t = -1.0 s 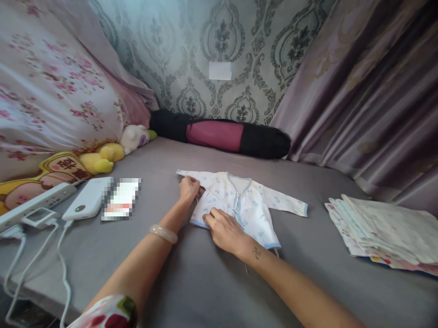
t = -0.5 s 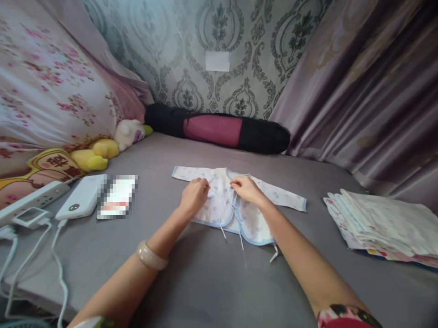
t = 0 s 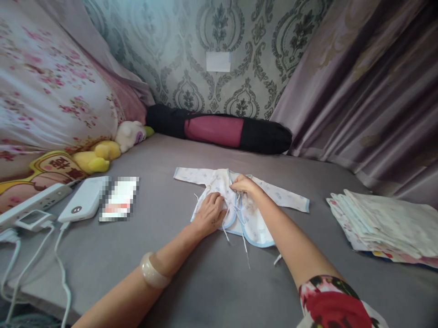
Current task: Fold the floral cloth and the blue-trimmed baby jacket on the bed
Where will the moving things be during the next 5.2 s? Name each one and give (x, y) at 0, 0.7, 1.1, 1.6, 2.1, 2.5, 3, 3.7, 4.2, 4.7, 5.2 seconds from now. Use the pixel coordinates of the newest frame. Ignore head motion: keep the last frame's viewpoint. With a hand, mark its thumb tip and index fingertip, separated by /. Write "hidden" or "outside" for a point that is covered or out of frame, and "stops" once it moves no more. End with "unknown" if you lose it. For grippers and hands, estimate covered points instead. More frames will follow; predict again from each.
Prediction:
left hand: (226, 210)/(226, 202) (230, 216)/(223, 195) (231, 218)/(223, 197) (230, 212)/(235, 212) (234, 210)/(232, 217) (246, 188)/(241, 188) (241, 184)/(240, 184) (241, 184)/(243, 179) (249, 217)/(249, 207) (253, 221)/(252, 211) (268, 224)/(263, 205)
right hand: (233, 189)/(235, 190) (216, 180)/(215, 174) (216, 176)/(218, 169) (239, 214)/(240, 213) (247, 220)/(244, 217) (249, 214)/(247, 210) (242, 211)/(239, 203) (230, 227)/(222, 221) (272, 245)/(265, 223) (274, 231)/(272, 240) (275, 203)/(267, 201)

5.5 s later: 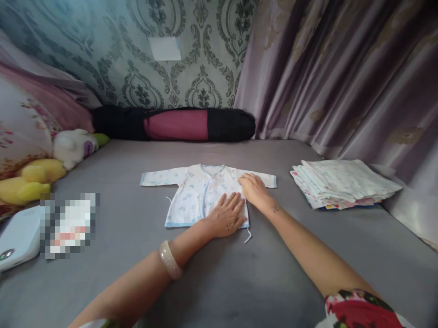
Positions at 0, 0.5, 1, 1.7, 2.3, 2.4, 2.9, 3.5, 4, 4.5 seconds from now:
left hand: (246, 218)/(245, 201) (222, 206)/(218, 191) (225, 206)/(218, 191) (221, 201)/(215, 188) (211, 197)/(202, 185) (211, 197)/(201, 184) (204, 194)/(198, 185) (215, 203)/(212, 190) (231, 189)/(231, 180) (236, 188)/(236, 183)
right hand: (242, 183)/(236, 183) (218, 186)/(220, 177) (227, 165)/(225, 163) (224, 165)/(223, 164) (200, 163)/(199, 163) (200, 163)/(198, 163) (218, 178)/(218, 167) (221, 195)/(225, 182) (236, 183)/(239, 173) (240, 183)/(241, 176)

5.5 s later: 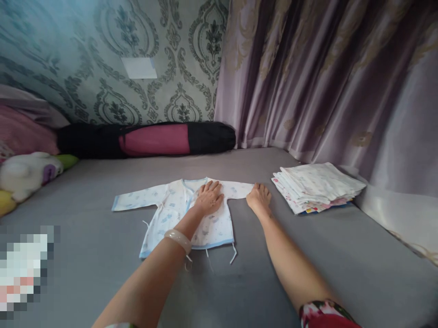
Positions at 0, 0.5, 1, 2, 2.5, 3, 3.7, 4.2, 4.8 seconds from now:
left hand: (222, 195)/(222, 186) (224, 198)/(221, 184) (226, 197)/(221, 183) (213, 198)/(217, 182) (184, 196)/(189, 185) (183, 199)/(189, 183) (188, 193)/(190, 194) (191, 195)/(190, 195) (196, 199)/(196, 188)

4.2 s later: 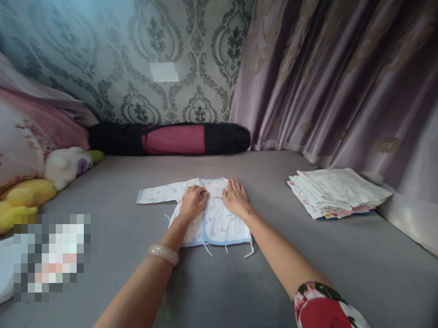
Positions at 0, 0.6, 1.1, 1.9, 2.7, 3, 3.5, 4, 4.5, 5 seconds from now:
left hand: (208, 193)/(207, 193) (213, 197)/(213, 187) (213, 197)/(213, 188) (195, 205)/(191, 197) (165, 199)/(169, 194) (159, 197)/(163, 192) (139, 194)/(131, 194) (143, 197)/(142, 196) (142, 180)/(140, 178) (174, 165)/(171, 167)
right hand: (224, 190)/(229, 181) (218, 189)/(218, 181) (219, 190)/(218, 181) (199, 193)/(200, 183) (182, 191)/(187, 181) unknown

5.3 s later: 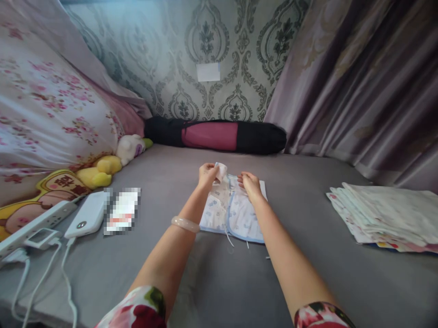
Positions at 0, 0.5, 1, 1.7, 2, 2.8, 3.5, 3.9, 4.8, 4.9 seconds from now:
left hand: (220, 166)/(218, 167) (229, 174)/(228, 174) (221, 175)/(223, 170) (228, 185)/(225, 178) (231, 183)/(229, 176) (228, 183)/(223, 176) (230, 203)/(228, 190) (234, 219)/(233, 202) (217, 223)/(218, 206) (217, 223)/(218, 205)
right hand: (244, 176)/(238, 172) (249, 181)/(245, 180) unknown

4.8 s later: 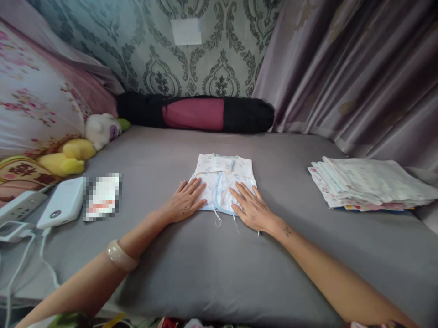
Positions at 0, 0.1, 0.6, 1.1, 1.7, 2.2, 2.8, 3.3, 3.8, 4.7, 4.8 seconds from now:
white baby jacket with blue trim: (222, 183) (222, 183) (222, 184) (222, 184) (223, 182) (225, 171) stops
left hand: (205, 201)/(206, 185) (205, 201)/(206, 185) (182, 187)/(182, 187) (193, 200)/(189, 187) (198, 194)/(197, 193) (204, 176)/(204, 171) (209, 174)/(209, 161) (213, 167)/(212, 157) (214, 166)/(209, 156) (221, 166)/(222, 159) (220, 166)/(221, 159)

